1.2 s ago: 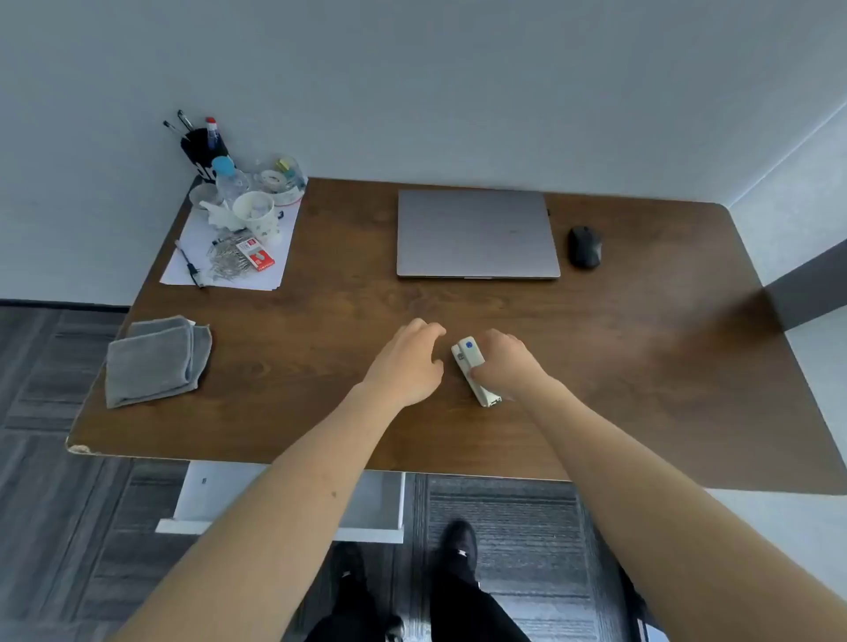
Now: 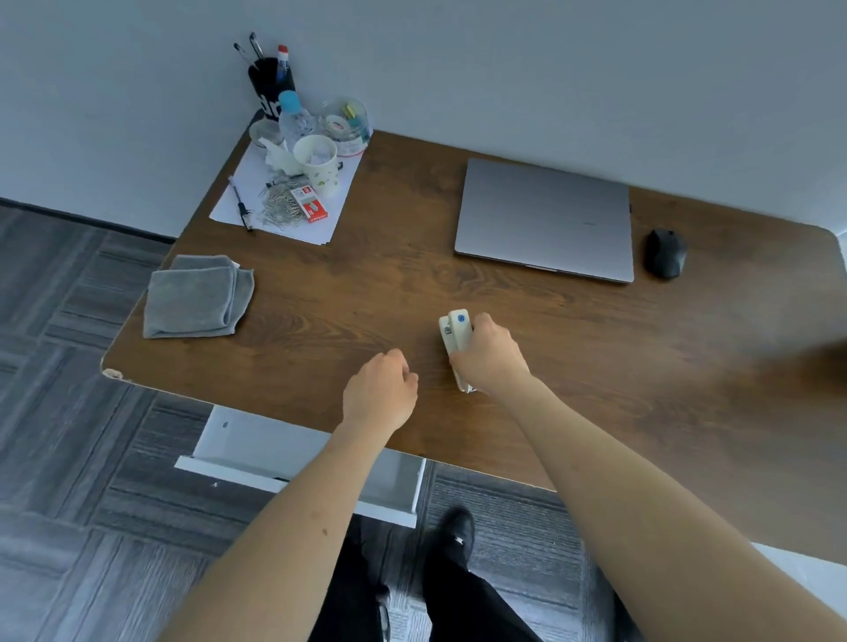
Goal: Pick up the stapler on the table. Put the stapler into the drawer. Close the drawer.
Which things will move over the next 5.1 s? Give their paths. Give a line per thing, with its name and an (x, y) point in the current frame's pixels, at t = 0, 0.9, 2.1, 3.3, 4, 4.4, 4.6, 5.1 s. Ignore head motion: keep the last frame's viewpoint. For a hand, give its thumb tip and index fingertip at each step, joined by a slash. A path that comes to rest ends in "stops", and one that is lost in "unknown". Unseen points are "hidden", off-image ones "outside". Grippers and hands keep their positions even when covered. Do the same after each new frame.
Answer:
white stapler: (459, 349) (194, 434) (256, 451) (208, 474) (202, 475) (203, 466) stops
white drawer: (304, 463) (304, 463) (297, 460) (290, 460) (286, 459) (287, 461) (290, 461) (294, 458)
left hand: (410, 367)/(406, 371) (238, 473)/(240, 481) (260, 487)/(240, 498) (236, 522)/(240, 529) (248, 514)/(253, 516) (254, 517)/(253, 515) (249, 516)/(247, 514) (251, 503)/(255, 507)
right hand: (456, 356)/(470, 336) (219, 454)/(228, 433) (273, 461)/(278, 442) (199, 471)/(232, 464) (208, 471)/(221, 469) (224, 482)/(216, 483) (236, 477)/(232, 479) (284, 493)/(273, 501)

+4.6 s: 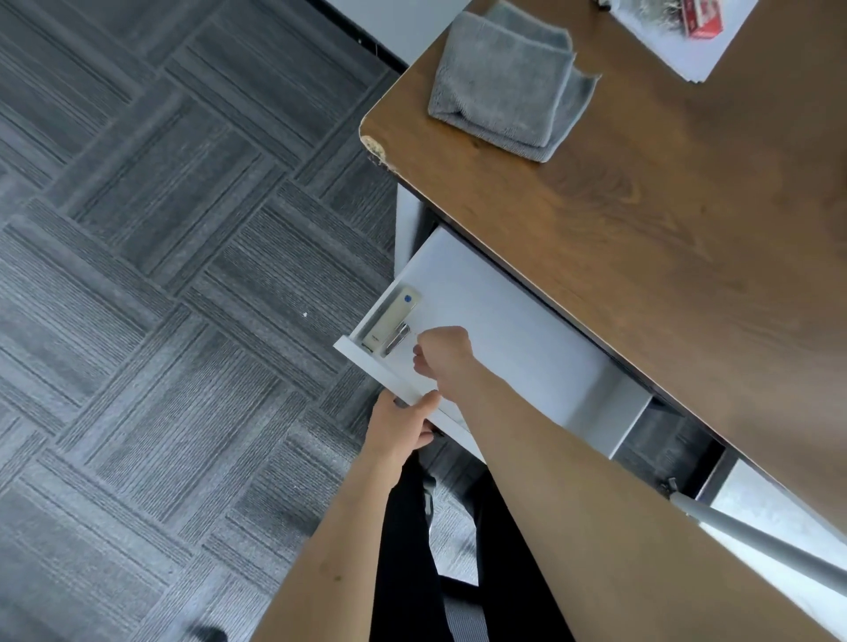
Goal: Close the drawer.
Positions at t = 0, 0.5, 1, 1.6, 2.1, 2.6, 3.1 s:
white drawer: (494, 351) (505, 351) (523, 348) (536, 324) (541, 318) stops
left hand: (439, 393)/(425, 386) (439, 378)/(446, 385) (467, 347)/(473, 342) (497, 305)/(507, 298) (479, 284)/(506, 278) (482, 275)/(511, 277) (512, 304)/(503, 319)
right hand: (420, 339)/(420, 340) (490, 387)/(470, 389) (519, 403)/(511, 403) (583, 380)/(576, 369) (568, 362)/(545, 345) (575, 364)/(564, 342) (573, 362)/(558, 350)

